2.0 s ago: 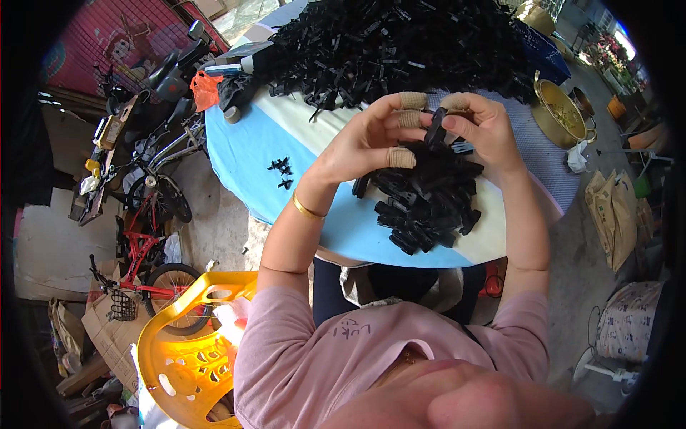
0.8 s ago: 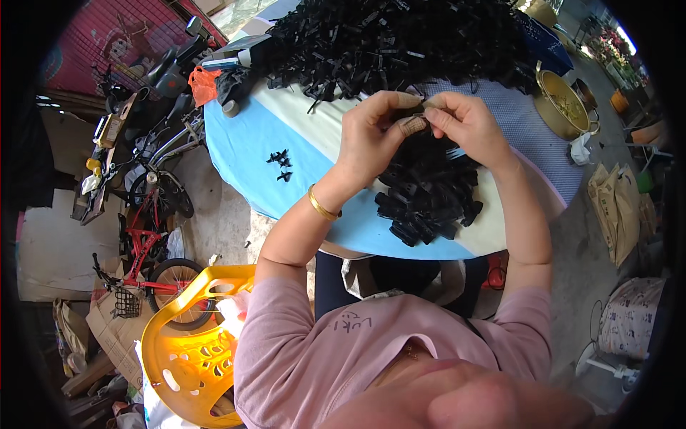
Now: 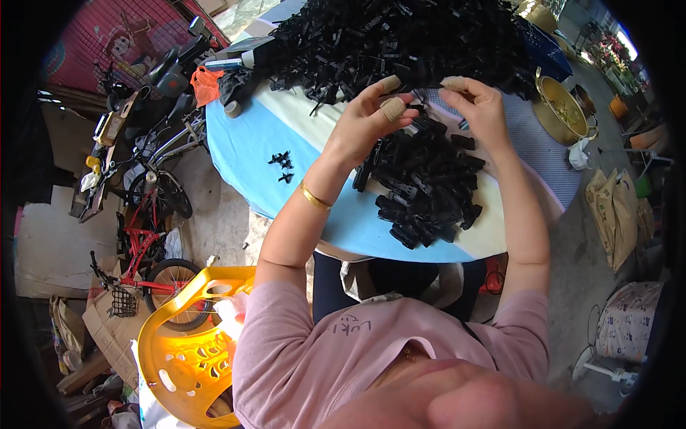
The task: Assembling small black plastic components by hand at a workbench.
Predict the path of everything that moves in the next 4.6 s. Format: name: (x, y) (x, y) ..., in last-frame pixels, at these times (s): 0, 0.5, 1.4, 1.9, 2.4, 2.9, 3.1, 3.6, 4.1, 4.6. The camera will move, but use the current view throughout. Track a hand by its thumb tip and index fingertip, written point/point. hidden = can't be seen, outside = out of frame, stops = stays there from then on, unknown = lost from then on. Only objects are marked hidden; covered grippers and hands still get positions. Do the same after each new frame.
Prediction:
small metal blade: (450, 89) (416, 133) (416, 116) (432, 109) (448, 102) (444, 118) (437, 117) (419, 116) (429, 106) (435, 100)
black plastic clip: hidden hidden hidden hidden (429, 109) (426, 135) (423, 133) (416, 109) hidden hidden
left hand: (398, 100)/(397, 83) (398, 132)/(405, 81) (420, 128)/(412, 95) (417, 126)/(409, 102) (421, 143)/(420, 91) (415, 157)/(419, 133) (422, 147)/(418, 133) (417, 125)/(411, 103) (421, 127)/(413, 106) (428, 145)/(426, 117)
right hand: (443, 93)/(442, 88) (412, 138)/(408, 127) (423, 118)/(419, 125) (422, 117)/(419, 129) (435, 114)/(434, 103) (436, 128)/(428, 124) (432, 132)/(424, 121) (430, 116)/(427, 122) (442, 104)/(440, 101) (439, 105)/(437, 95)

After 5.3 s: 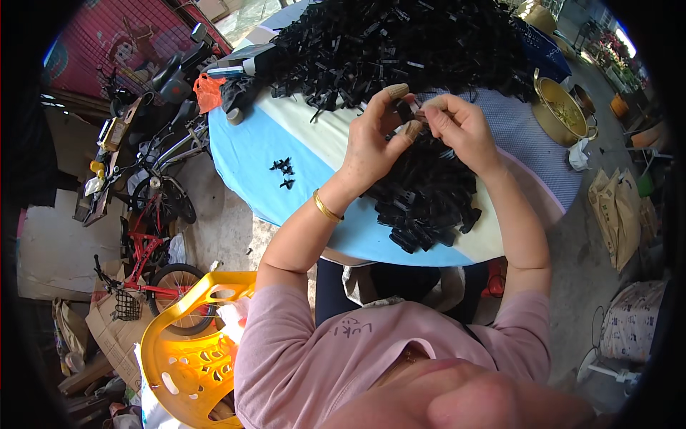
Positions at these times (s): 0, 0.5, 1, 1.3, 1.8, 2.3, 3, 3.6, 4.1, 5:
small metal blade: (420, 112) (431, 110) (441, 109) (447, 108) (433, 108) (416, 121) (433, 103) (436, 92) (424, 116) hidden
black plastic clip: hidden hidden (416, 123) (433, 127) (413, 123) (411, 114) hidden hidden hidden hidden
black plastic clip: hidden hidden hidden hidden hidden hidden hidden (398, 99) (407, 116) (406, 117)
left hand: (418, 130)/(405, 89) (411, 126)/(405, 101) (416, 138)/(407, 95) (409, 166)/(415, 101) (413, 134)/(407, 124) (414, 132)/(409, 107) (409, 137)/(401, 108) (392, 114)/(394, 90) (407, 136)/(399, 118) (403, 124)/(401, 110)
right hand: (425, 115)/(421, 118) (417, 118)/(410, 123) (414, 131)/(416, 112) (434, 118)/(431, 107) (429, 121)/(426, 113) (423, 122)/(424, 126) (425, 111)/(429, 99) (422, 100)/(426, 96) (416, 121)/(410, 115) (414, 121)/(410, 131)

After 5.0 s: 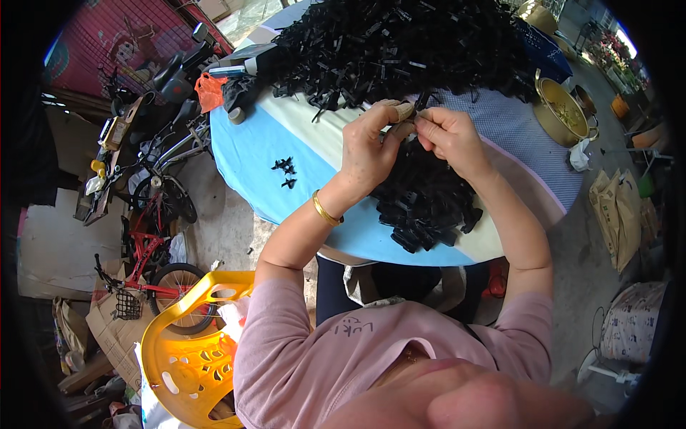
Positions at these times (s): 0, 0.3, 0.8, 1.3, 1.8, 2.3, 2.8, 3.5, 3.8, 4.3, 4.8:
small metal blade: hidden hidden (446, 118) (418, 107) (431, 99) (442, 92) (451, 87) (447, 101) hidden hidden hidden
left hand: (406, 124)/(404, 110) (402, 110)/(396, 88) (418, 130)/(420, 101) (415, 126)/(411, 96) (413, 126)/(412, 109) (415, 139)/(412, 102) (425, 171)/(431, 126) (385, 101)/(377, 88) (394, 122)/(417, 110) (380, 98)/(384, 83) (418, 131)/(418, 95)
right hand: (416, 122)/(413, 131) (418, 117)/(416, 117) (422, 123)/(431, 114) (426, 113)/(421, 121) (422, 119)/(419, 125) (439, 100)/(429, 87) (439, 89)/(445, 82) (441, 103)/(441, 97) (430, 117)/(435, 112) (424, 112)/(427, 105) (415, 124)/(425, 112)

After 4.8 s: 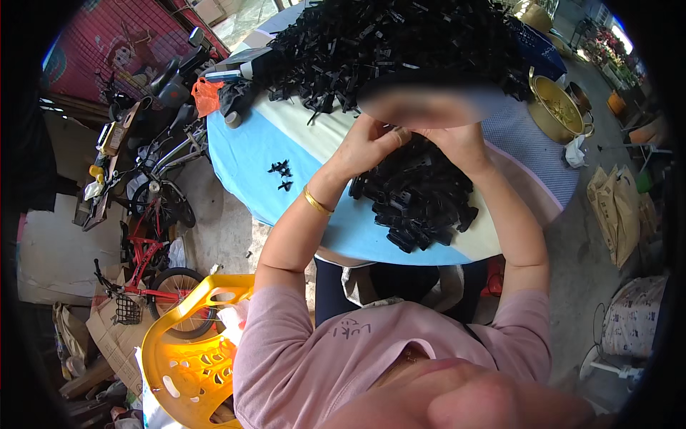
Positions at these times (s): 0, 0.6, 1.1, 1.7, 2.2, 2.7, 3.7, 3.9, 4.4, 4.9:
small metal blade: hidden (411, 109) (426, 106) (444, 103) (430, 117) (444, 102) (459, 85) (425, 110) (418, 112) hidden
black plastic clip: hidden hidden hidden (425, 122) (408, 127) (405, 114) hidden hidden hidden hidden
left hand: (413, 131)/(413, 95) (409, 123)/(402, 103) (403, 124)/(399, 105) (417, 158)/(409, 92) (411, 142)/(407, 128) (411, 128)/(406, 107) (419, 141)/(415, 99) (418, 138)/(402, 81) (421, 134)/(409, 94) (414, 129)/(412, 109)
right hand: (410, 125)/(420, 112) (416, 118)/(411, 122) (414, 118)/(412, 127) (432, 113)/(430, 106) (420, 127)/(416, 119) (418, 121)/(417, 126) (459, 93)/(460, 87) (423, 117)/(420, 110) (432, 107)/(419, 109) (415, 123)/(408, 127)

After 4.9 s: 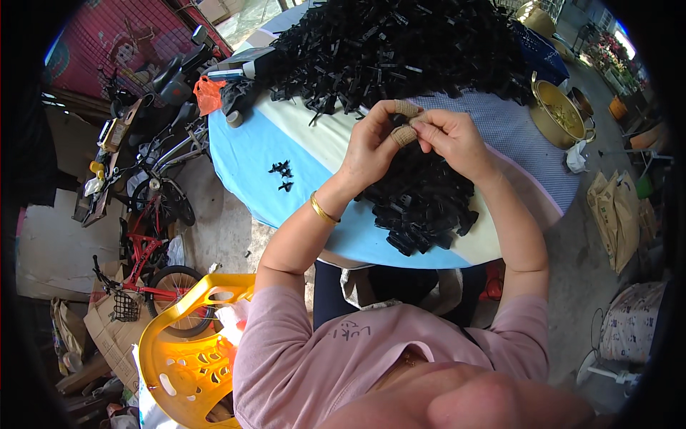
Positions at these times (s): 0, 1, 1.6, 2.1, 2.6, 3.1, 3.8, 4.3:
small metal blade: hidden hidden (433, 113) (417, 122) (446, 100) (467, 85) (461, 89) hidden
black plastic clip: hidden (432, 131) (415, 126) (410, 117) (407, 123) hidden hidden hidden
black plastic clip: hidden hidden hidden hidden hidden hidden (390, 105) (405, 137)
left hand: (415, 131)/(413, 111) (413, 157)/(418, 119) (413, 141)/(407, 139) (410, 131)/(408, 109) (412, 132)/(407, 116) (430, 155)/(431, 128) (378, 95)/(382, 89) (396, 125)/(419, 127)
right hand: (417, 126)/(410, 130) (443, 124)/(437, 119) (427, 128)/(425, 119) (424, 125)/(422, 129) (421, 128)/(420, 138) (458, 94)/(460, 89) (452, 95)/(456, 81) (425, 142)/(414, 121)

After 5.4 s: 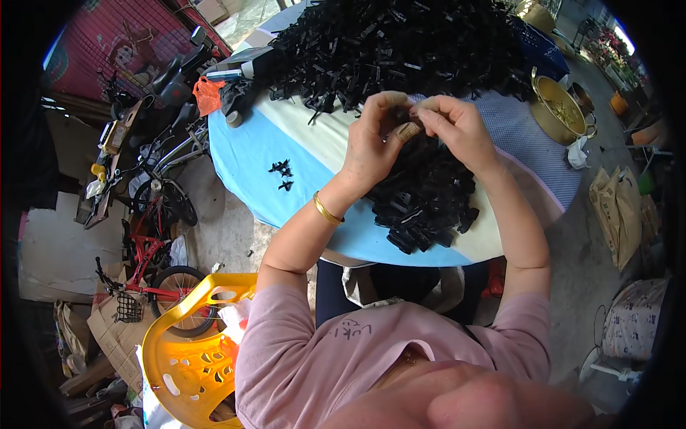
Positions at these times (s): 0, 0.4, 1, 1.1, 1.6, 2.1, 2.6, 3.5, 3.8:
small metal blade: hidden (443, 101) (422, 108) (417, 114) (443, 104) (459, 98) hidden hidden hidden
black plastic clip: hidden (421, 110) (404, 114) (403, 111) (403, 121) hidden hidden hidden hidden
left hand: (411, 128)/(400, 101) (413, 132)/(400, 87) (410, 133)/(403, 126) (408, 125)/(399, 118) (407, 132)/(402, 110) (433, 180)/(439, 147) (421, 135)/(401, 94) (409, 125)/(401, 95) (405, 129)/(401, 108)
right hand: (419, 113)/(414, 114) (428, 113)/(427, 98) (424, 117)/(416, 109) (426, 114)/(418, 108) (415, 123)/(412, 129) (450, 107)/(460, 96) (449, 81)/(452, 85) (416, 115)/(404, 114) (411, 121)/(404, 123)

